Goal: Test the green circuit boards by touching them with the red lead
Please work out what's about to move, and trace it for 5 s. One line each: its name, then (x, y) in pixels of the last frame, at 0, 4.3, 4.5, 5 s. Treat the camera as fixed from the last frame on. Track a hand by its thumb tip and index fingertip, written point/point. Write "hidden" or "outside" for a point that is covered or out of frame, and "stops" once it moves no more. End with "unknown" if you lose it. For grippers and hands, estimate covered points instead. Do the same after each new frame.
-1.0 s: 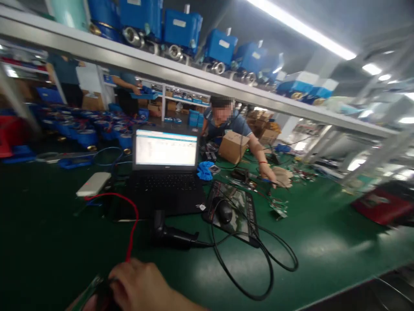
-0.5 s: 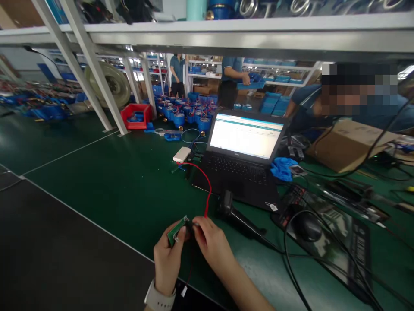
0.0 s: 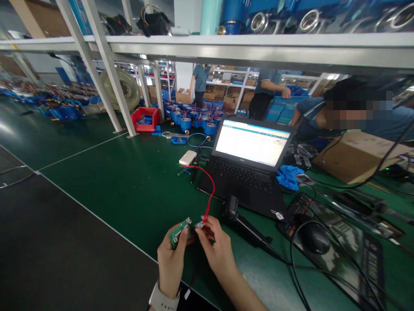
red test lead: (213, 184) (223, 185) (223, 185) (217, 184)
green circuit board: hidden (381, 259) (260, 288) (180, 235)
left hand: (186, 229)/(185, 223) (257, 277)/(261, 268) (244, 279)/(250, 266) (184, 234)/(184, 231)
right hand: (199, 230)/(200, 219) (398, 263)/(376, 248) (264, 279)/(250, 268) (207, 216)/(205, 214)

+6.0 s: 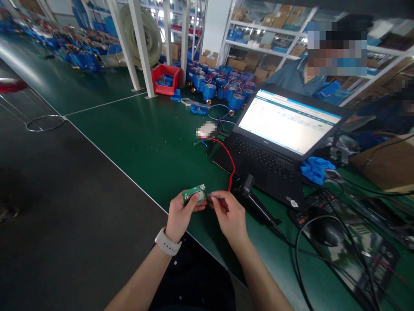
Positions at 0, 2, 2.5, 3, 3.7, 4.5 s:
left hand: (200, 193)/(200, 192) (208, 189)/(209, 172) (203, 200)/(200, 195) stops
right hand: (214, 199)/(211, 196) (204, 198)/(202, 192) (212, 198)/(205, 197) stops

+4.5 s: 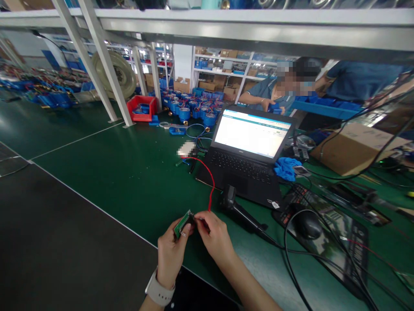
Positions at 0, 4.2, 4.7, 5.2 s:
green circuit board: hidden outside outside (250, 286)
right hand: (200, 219)/(193, 220) (408, 280)/outside outside (254, 289)/(231, 272)

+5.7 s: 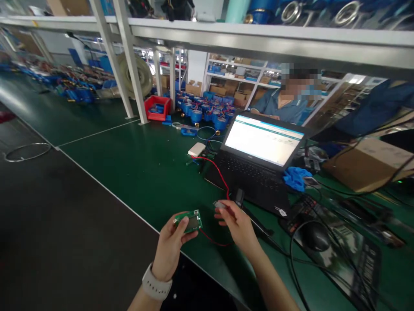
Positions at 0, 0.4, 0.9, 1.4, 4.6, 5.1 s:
right hand: (219, 209)/(215, 205) (212, 215)/(212, 210) (206, 220)/(204, 216) (205, 219)/(202, 217) (191, 218)/(192, 212) unknown

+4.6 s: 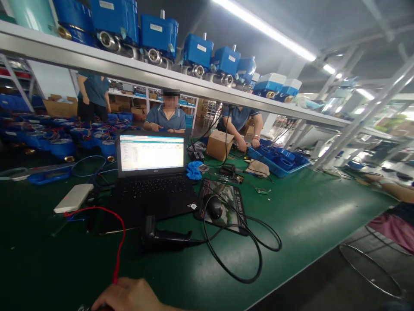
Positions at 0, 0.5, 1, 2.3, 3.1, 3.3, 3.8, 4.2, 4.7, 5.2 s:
red test lead: (122, 222) (125, 222) (129, 222) (130, 221) (130, 221) (130, 221) (130, 221) (129, 220) (116, 230) (121, 228)
green circuit board: hidden hidden outside hidden hidden (47, 302) outside stops
green circuit board: (262, 191) (262, 191) (262, 191) (262, 191) (269, 192) (251, 211) outside outside outside outside

